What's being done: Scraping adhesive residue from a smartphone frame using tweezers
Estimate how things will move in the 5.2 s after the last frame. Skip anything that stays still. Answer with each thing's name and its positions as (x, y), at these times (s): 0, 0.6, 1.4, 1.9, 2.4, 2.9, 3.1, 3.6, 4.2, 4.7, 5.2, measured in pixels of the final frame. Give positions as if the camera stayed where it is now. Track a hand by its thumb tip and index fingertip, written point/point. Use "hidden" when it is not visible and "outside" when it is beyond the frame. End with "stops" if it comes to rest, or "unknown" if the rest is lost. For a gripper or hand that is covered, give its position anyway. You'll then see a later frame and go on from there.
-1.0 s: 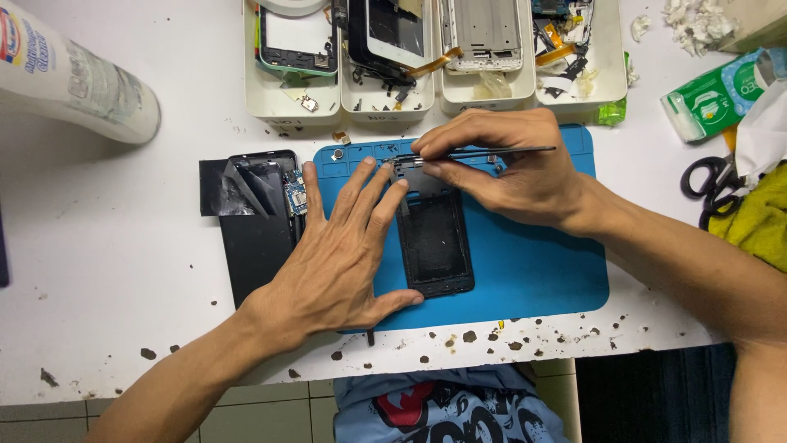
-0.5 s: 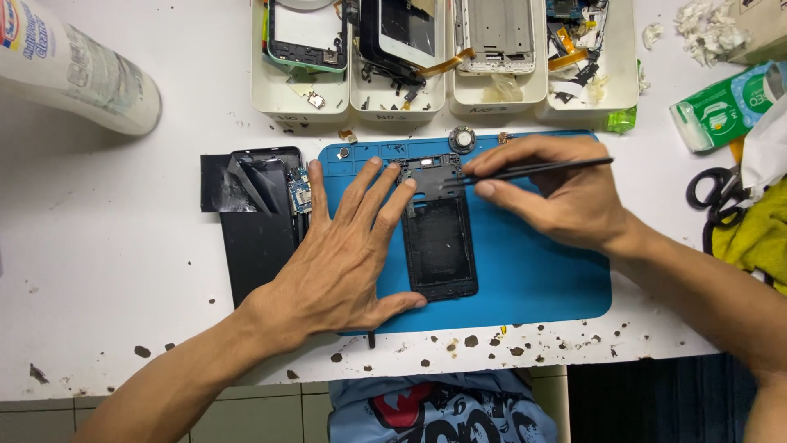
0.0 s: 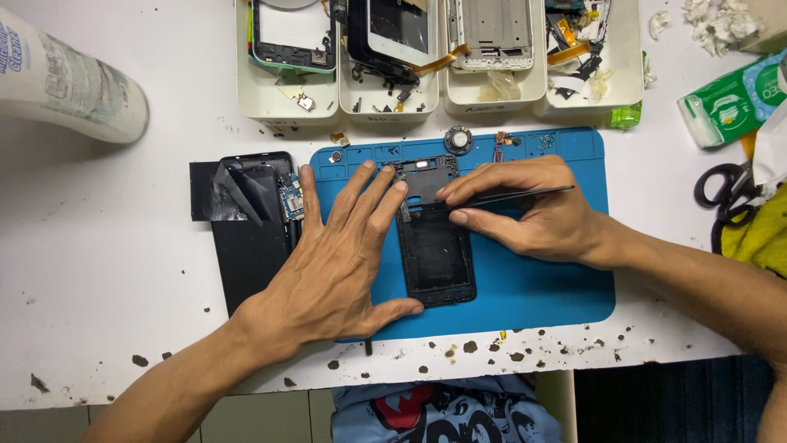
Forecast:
black tweezers: (494, 197) (488, 211) (487, 208) (491, 204) (487, 209) (505, 191) (508, 195) (496, 200) (452, 161) (456, 87) (490, 199)
clear adhesive film scrap: (405, 213) (405, 213) (409, 214) (415, 210) (413, 207) (418, 200) (418, 200) (419, 200) (385, 160) hidden hidden
left hand: (425, 311)/(403, 188) (424, 310)/(408, 186) (424, 311)/(407, 187) (424, 310)/(407, 188) (424, 310)/(410, 187) (426, 309)/(408, 189) (426, 310)/(408, 190) (426, 310)/(408, 192) (422, 312)/(425, 214) (424, 311)/(423, 200) (424, 311)/(406, 181)
right hand: (450, 219)/(450, 205) (447, 228)/(449, 217) (446, 224)/(446, 215) (448, 222)/(450, 209) (446, 224)/(445, 215) (459, 205)/(461, 195) (461, 210)/(465, 200) (455, 210)/(455, 200) (407, 187)/(402, 166) (398, 112)/(393, 82) (455, 215)/(453, 201)

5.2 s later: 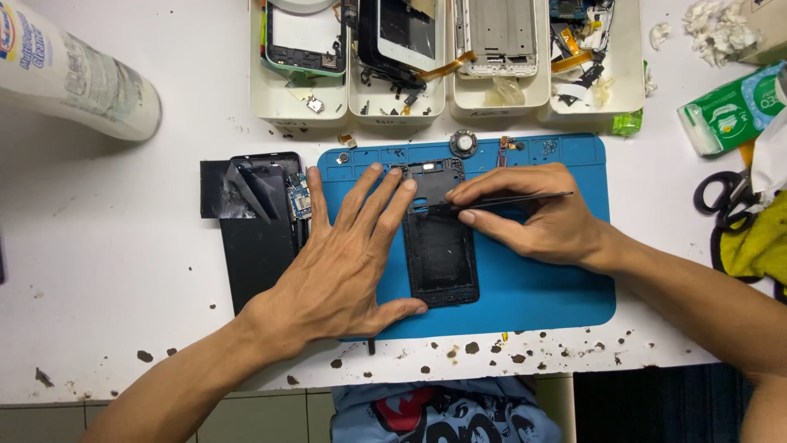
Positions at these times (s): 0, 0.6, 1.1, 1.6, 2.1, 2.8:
black tweezers: (494, 202) (488, 206) (499, 199) (542, 175) (500, 200) (523, 167)
right hand: (460, 217)/(458, 203) (453, 221)/(449, 210) (459, 211)/(457, 200) (512, 192)/(510, 174) (464, 214)/(457, 197) (469, 181)/(468, 173)

